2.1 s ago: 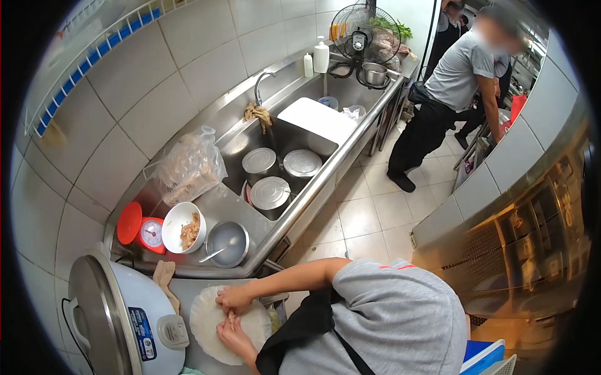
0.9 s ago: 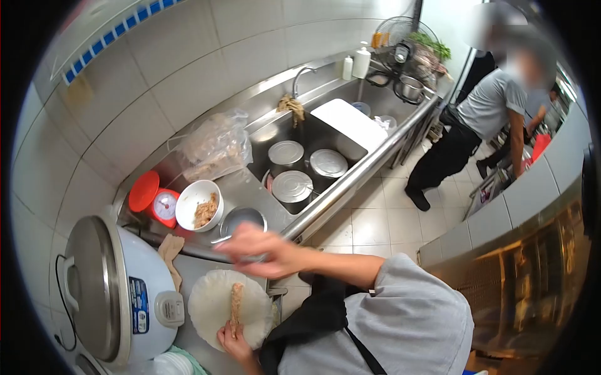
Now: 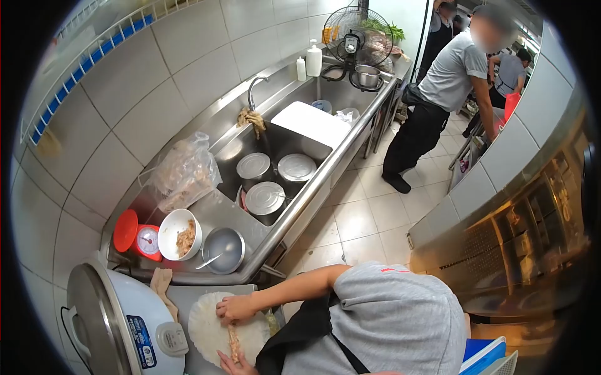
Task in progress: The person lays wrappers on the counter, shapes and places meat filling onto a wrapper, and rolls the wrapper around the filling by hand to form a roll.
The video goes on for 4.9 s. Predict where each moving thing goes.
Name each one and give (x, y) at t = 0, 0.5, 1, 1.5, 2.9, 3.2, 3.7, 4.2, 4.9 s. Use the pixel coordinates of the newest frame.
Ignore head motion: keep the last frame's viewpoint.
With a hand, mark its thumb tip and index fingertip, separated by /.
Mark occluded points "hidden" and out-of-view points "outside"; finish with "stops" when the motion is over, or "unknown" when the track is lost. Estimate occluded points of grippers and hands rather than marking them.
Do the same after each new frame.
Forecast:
strip of meat filling: (233, 338) (232, 334) (232, 331) (230, 326) (231, 330) (231, 329) (230, 326) stops
left hand: (239, 352)/(224, 351) (242, 355)/(232, 351) (242, 347)/(228, 344) (239, 330)/(226, 325) (239, 345)/(232, 342) (238, 340)/(229, 338) (238, 331)/(230, 327) (234, 324)/(228, 321) (233, 312)/(225, 310)
right hand: (239, 326)/(227, 325) (236, 319)/(231, 317) (234, 316)/(231, 315) (237, 323)/(231, 322) (237, 323)/(230, 323) (237, 324)/(230, 324) (237, 323)/(230, 323) (238, 324)/(229, 324) (232, 311)/(229, 310)

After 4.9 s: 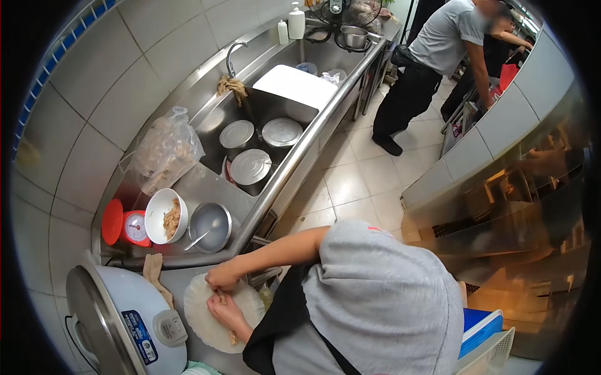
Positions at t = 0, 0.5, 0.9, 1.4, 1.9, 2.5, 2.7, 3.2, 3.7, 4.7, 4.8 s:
strip of meat filling: (224, 303) (222, 298) (221, 297) (222, 299) (226, 313) (225, 323) (224, 321) (227, 328) (223, 317) hidden hidden
left hand: (226, 292)/(218, 291) (224, 288)/(219, 292) (225, 291)/(219, 292) (225, 295)/(218, 296) (237, 333)/(228, 334) (234, 345)/(220, 347) (243, 337)/(224, 337) (233, 328)/(220, 330) (231, 319)/(220, 319) (259, 331)/(249, 331) (236, 325)/(223, 326)
right hand: (225, 291)/(222, 290) (224, 285)/(221, 282) (221, 287)/(223, 283) (222, 290)/(223, 289) (229, 290)/(217, 295) (220, 297)/(207, 296) (229, 302)/(210, 302) (229, 328)/(224, 324) (226, 311)/(216, 313) (200, 305)/(201, 303) (195, 302)/(195, 299)

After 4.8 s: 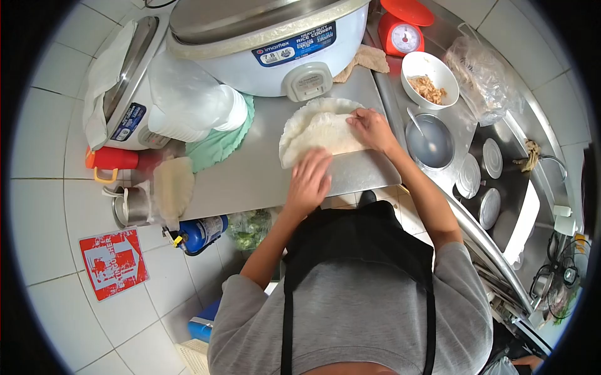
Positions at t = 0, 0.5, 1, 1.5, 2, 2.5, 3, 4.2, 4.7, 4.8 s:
left hand: (330, 176)/(328, 160) (340, 159)/(337, 139) (351, 157)/(347, 141) (351, 160)/(347, 148) (320, 161)/(317, 147) (305, 162)/(302, 141) (302, 168)/(298, 155) (352, 161)/(351, 148) stops
right hand: (352, 121)/(354, 121) (357, 155)/(352, 138) (361, 155)/(357, 140) (367, 156)/(363, 146) (354, 157)/(354, 150) (321, 159)/(320, 152) (336, 160)/(334, 149) (378, 150)/(378, 146) (368, 159)/(369, 154) (368, 162)/(369, 156)

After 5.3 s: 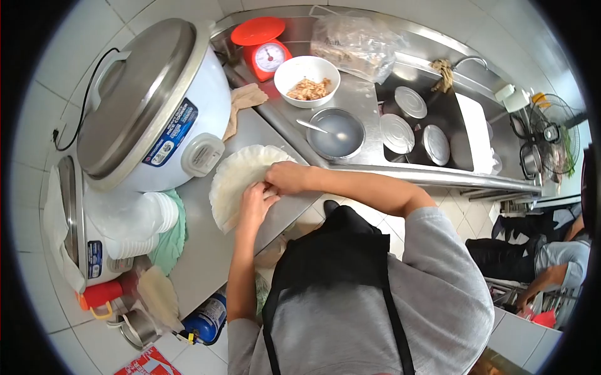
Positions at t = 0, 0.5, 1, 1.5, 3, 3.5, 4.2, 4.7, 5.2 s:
round white spring roll wrapper: (251, 184) (249, 187) (247, 190) (247, 188) (252, 188) (249, 190) (244, 182) (239, 177) (241, 176)
left hand: (276, 199)/(269, 188) (258, 216)/(250, 204) (245, 219)/(236, 207) (245, 226)/(238, 216) (242, 227)/(235, 217) (237, 231)/(229, 219) (262, 202)/(250, 187) (251, 188)/(239, 173) (244, 190)/(239, 177)
right hand: (277, 194)/(276, 187) (275, 198)/(269, 192) (265, 210)/(259, 201) (255, 218)/(249, 209) (296, 179)/(290, 174) (272, 201)/(268, 195) (264, 190)/(252, 183) (254, 181)/(246, 175) (257, 179)/(251, 175)

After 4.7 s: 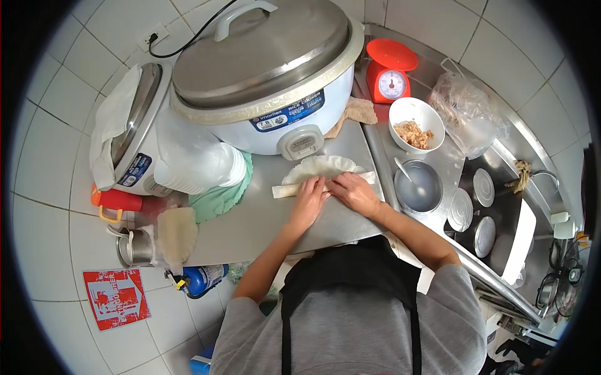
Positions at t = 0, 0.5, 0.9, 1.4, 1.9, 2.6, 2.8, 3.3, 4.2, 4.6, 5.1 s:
round white spring roll wrapper: (323, 180) (324, 180) (327, 205) (323, 206) (322, 207) (319, 208) (322, 208) (322, 209) (321, 204) (326, 198) (327, 184)
left hand: (327, 195)/(324, 176) (320, 192)/(322, 179) (320, 216)/(324, 203) (319, 216)/(323, 203) (318, 217)/(322, 204) (316, 218)/(321, 207) (316, 217)/(320, 205) (317, 216)/(320, 203) (317, 217)/(323, 202) (322, 214)/(325, 195) (327, 197)/(327, 173)
right hand: (335, 192)/(331, 182) (337, 190)/(333, 183) (389, 195)/(396, 189) (426, 194)/(423, 183) (356, 207)/(347, 199) (318, 195)/(299, 190) (290, 191)/(272, 184) (302, 201)/(284, 192) (334, 220)/(328, 209) (332, 207)/(330, 195) (330, 192)/(331, 183)

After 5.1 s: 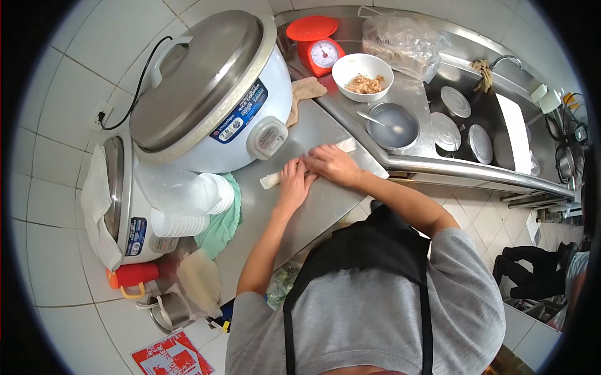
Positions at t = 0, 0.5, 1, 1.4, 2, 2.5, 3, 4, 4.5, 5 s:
round white spring roll wrapper: (308, 163) (304, 157) (323, 197) (317, 188) (324, 181) (324, 197) (322, 187) (337, 181) (353, 189) (357, 187)
left hand: (314, 176)/(303, 154) (301, 168)/(299, 154) (314, 212)/(308, 189) (308, 208)/(298, 189) (349, 173)/(333, 161) (324, 210)/(323, 188) (346, 203)/(326, 180) (348, 198)/(340, 177) (344, 198)/(360, 190) (345, 198)/(360, 187)
right hand: (314, 168)/(310, 160) (314, 163)/(304, 151) (333, 192)/(328, 178) (343, 187)/(339, 171) (391, 146)/(393, 142) (357, 183)/(354, 168) (337, 183)/(335, 177) (346, 177)/(343, 174) (366, 180)/(360, 180) (365, 176)/(358, 177)

